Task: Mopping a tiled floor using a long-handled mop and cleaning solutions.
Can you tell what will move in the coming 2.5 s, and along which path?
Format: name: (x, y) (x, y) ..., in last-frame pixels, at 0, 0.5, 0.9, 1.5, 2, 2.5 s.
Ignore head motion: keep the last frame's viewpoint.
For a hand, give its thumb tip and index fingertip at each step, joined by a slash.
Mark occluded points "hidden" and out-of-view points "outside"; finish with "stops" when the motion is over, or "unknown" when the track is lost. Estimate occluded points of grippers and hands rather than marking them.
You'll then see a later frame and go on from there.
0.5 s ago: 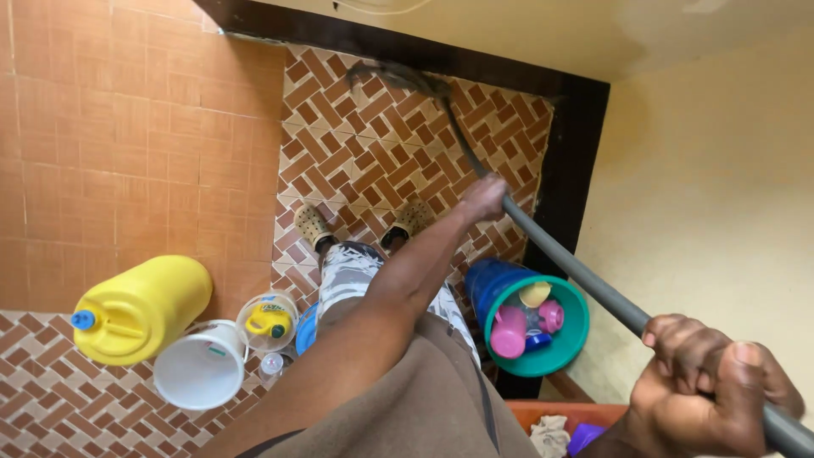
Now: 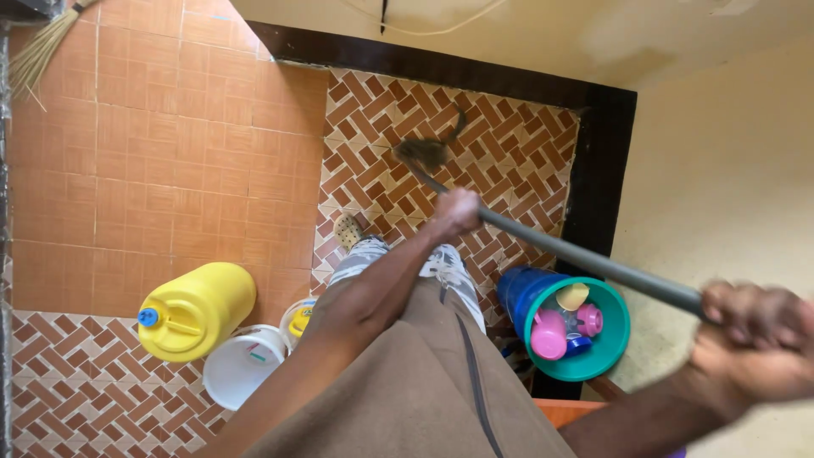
long-handled gray mop: (541, 239) (316, 228) (451, 236) (650, 293) (520, 287) (433, 235)
left hand: (478, 215)/(471, 214) (310, 220)/(303, 213) (413, 210)/(410, 206) (582, 268)/(576, 264) (453, 261)/(448, 257) (419, 202)/(417, 207)
right hand: (808, 318)/(772, 353) (414, 241)/(425, 264) (592, 294)/(604, 321) outside (743, 364)/(760, 397) outside/(436, 389)

